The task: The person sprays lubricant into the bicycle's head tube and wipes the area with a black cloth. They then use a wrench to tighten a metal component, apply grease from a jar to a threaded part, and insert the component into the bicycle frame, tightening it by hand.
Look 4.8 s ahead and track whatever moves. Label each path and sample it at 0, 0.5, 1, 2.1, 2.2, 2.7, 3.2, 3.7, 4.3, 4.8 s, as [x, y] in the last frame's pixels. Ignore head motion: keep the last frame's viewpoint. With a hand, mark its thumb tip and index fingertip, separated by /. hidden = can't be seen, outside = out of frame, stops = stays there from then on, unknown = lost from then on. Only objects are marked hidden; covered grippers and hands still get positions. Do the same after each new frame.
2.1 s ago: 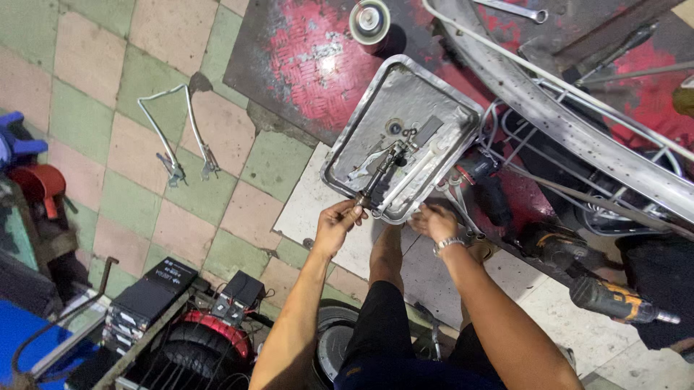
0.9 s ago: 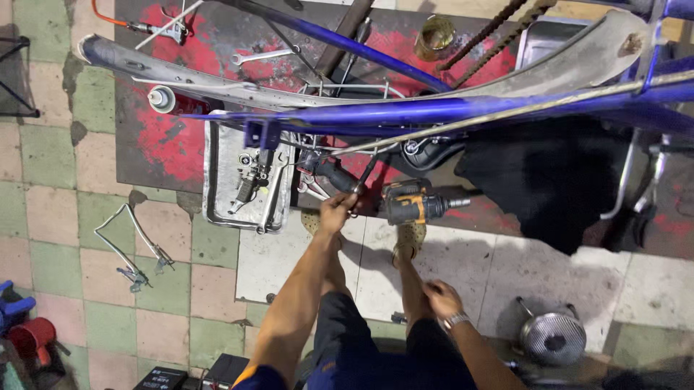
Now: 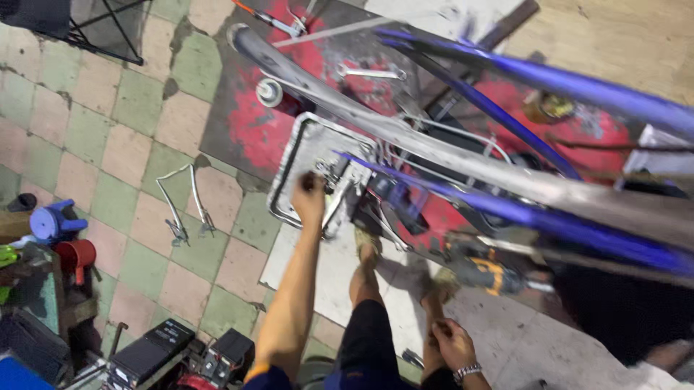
red spray can with straw: [276, 95] [261, 106] [409, 360] outside outside outside outside outside outside outside
left hand: [319, 179]/[312, 177] [286, 110]/[244, 96] [415, 368]/[392, 313] outside outside outside outside outside outside outside
right hand: [434, 324]/[435, 321] [359, 273]/[366, 262] [391, 356]/[427, 321] unknown

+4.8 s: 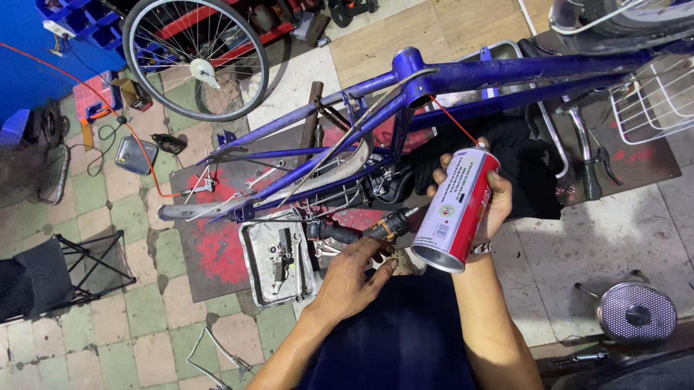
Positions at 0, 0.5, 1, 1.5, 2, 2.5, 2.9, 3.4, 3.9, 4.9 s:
red spray can with straw: [457, 209] [452, 204] [442, 201] [404, 207] [384, 221] [380, 223] [386, 217] [392, 214] [401, 214] [418, 213]
left hand: [394, 263]/[388, 245] [389, 265]/[384, 246] [389, 263]/[383, 246] [425, 244]/[394, 178] [397, 211]/[340, 171] [407, 196]/[353, 176] [408, 188]/[359, 172] [412, 182]/[360, 166] [406, 181]/[355, 165] [376, 196]/[348, 175]
right hand: [496, 174]/[480, 141] [475, 178]/[497, 124] [434, 178]/[489, 133] [386, 220]/[441, 158] [400, 258]/[419, 205] [456, 234]/[454, 199] [473, 236]/[464, 206] [473, 237]/[465, 210] stops

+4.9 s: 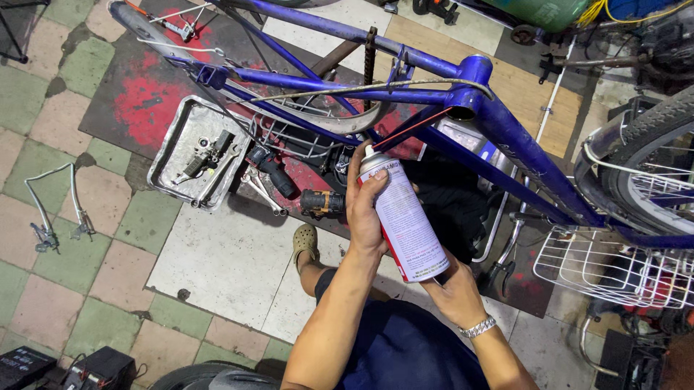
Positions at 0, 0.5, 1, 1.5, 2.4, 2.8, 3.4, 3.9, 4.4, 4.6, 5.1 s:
red spray can with straw: [402, 218] [381, 218] [470, 279] [500, 280] [512, 283] stops
black cloth: [450, 204] [450, 204] [450, 204] [450, 204] [455, 230] [462, 221] [471, 207] [457, 208] [447, 201] [447, 199] [451, 194]
left hand: [383, 176]/[369, 139] [395, 228]/[361, 192] [458, 276]/[452, 247] [422, 251]/[405, 247] [412, 223]/[420, 217] [430, 230]/[439, 234] [470, 186]/[449, 155] [437, 169]/[447, 133] [438, 164]/[446, 139] [432, 169]/[441, 146] [421, 174]/[429, 146]
right hand: [417, 273]/[426, 242] [422, 276]/[430, 258] [449, 280]/[475, 278] [492, 268]/[516, 278] [426, 256]/[444, 224] [465, 247]/[462, 220] [456, 221]/[455, 211] [456, 204]/[464, 187] [484, 135]/[491, 116] [484, 132]/[492, 115] [490, 129]/[496, 111]

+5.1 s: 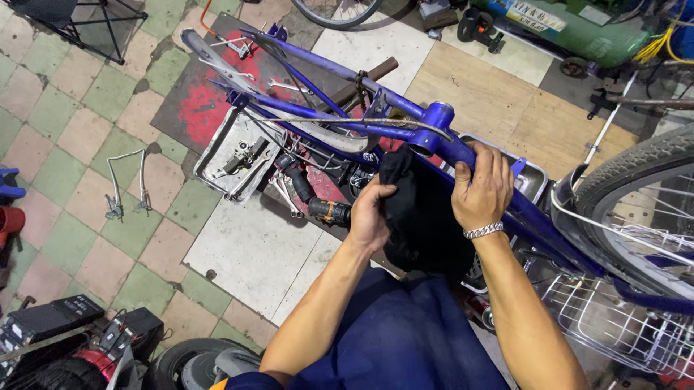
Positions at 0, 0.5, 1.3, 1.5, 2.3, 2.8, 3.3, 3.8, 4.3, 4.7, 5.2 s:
black cloth: [421, 214] [428, 210] [415, 220] [411, 211] [425, 208] [418, 208] [429, 193] [432, 211] [429, 207] [411, 211] [411, 211]
left hand: [390, 191]/[403, 166] [415, 158]/[412, 154] [411, 154]/[402, 150] [412, 145]/[400, 138] [415, 153]/[428, 159] [400, 183]/[413, 172] [415, 158]/[415, 185] [414, 188]/[419, 164] [434, 181]/[443, 175] [398, 202]/[411, 209] [394, 195]/[402, 194]
right hand: [456, 158]/[471, 142] [455, 158]/[470, 145] [452, 159]/[472, 149] [454, 160]/[471, 148] [448, 164]/[470, 152] [460, 164]/[480, 152] [460, 165]/[479, 151] [463, 165]/[484, 152] stops

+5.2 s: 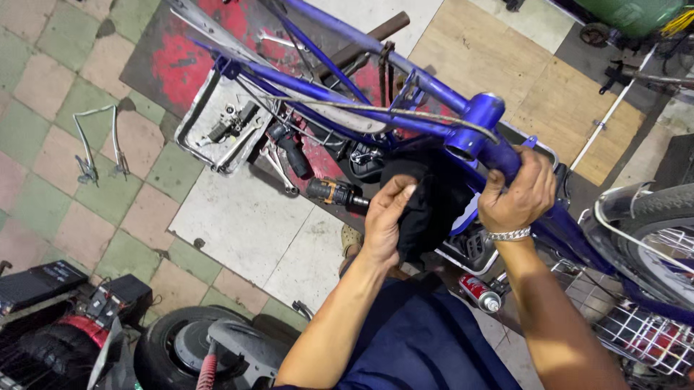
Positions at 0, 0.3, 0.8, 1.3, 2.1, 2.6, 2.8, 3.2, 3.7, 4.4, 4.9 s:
red spray can with straw: [479, 292] [479, 292] [479, 292] [479, 292] [479, 292] [479, 292] [493, 300] [500, 310] [521, 276] [538, 250] [536, 250]
black cloth: [425, 204] [432, 212] [476, 217] [491, 214] [474, 217] [469, 223] [471, 220] [442, 216] [429, 209] [430, 199] [428, 199]
left hand: [409, 188]/[418, 186] [409, 190]/[416, 168] [464, 146]/[442, 130] [435, 167]/[429, 170] [395, 195]/[399, 192] [369, 230]/[372, 242] [381, 241]/[385, 250] [376, 239]/[380, 246] [366, 246]/[373, 255] [371, 249]/[377, 257] [371, 250]/[378, 258]
right hand: [493, 164]/[519, 148] [501, 164]/[525, 149] [503, 161]/[525, 141] [508, 160]/[532, 139] [469, 292]/[472, 287] [481, 281]/[479, 298] [494, 288]/[507, 316] [507, 324]/[540, 297] [475, 267]/[531, 232] [500, 244]/[549, 209] [498, 242]/[548, 208]

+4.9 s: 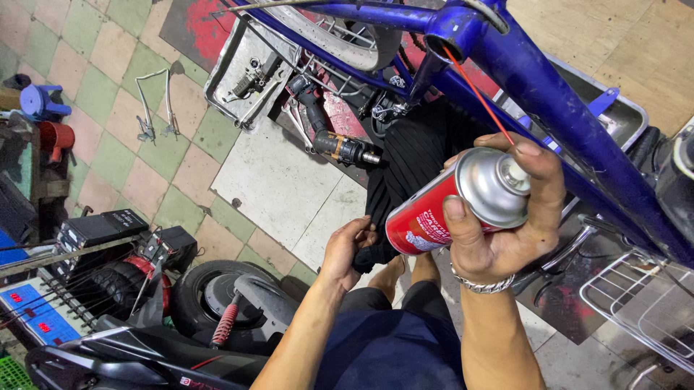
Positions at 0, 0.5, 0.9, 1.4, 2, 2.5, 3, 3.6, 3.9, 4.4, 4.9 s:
red spray can with straw: hidden [459, 193] [494, 227] [591, 196] [594, 219] [571, 263] [482, 297] [415, 299] [400, 294] [446, 280] [433, 267]
black cloth: [410, 157] [413, 158] [429, 169] [465, 165] [465, 165] [465, 165] [428, 180] [425, 173] [435, 164] stops
left hand: [364, 217]/[371, 226] [366, 218]/[372, 228] [394, 253]/[392, 235] [381, 219]/[382, 173] [393, 146]/[446, 63] [366, 165]/[367, 150] [406, 237]/[416, 237] [388, 116]/[390, 103] [405, 173]/[396, 169] [407, 208]/[410, 211] [386, 228]/[400, 229]
right hand: [447, 201]/[517, 155] [439, 193]/[499, 155] [456, 245]/[514, 201] [469, 281]/[537, 228] [480, 284]/[547, 231] [488, 289]/[550, 239] [531, 285]/[589, 238] [503, 281]/[575, 255] [490, 280]/[561, 257] [501, 294]/[564, 282] [471, 303]/[505, 267]

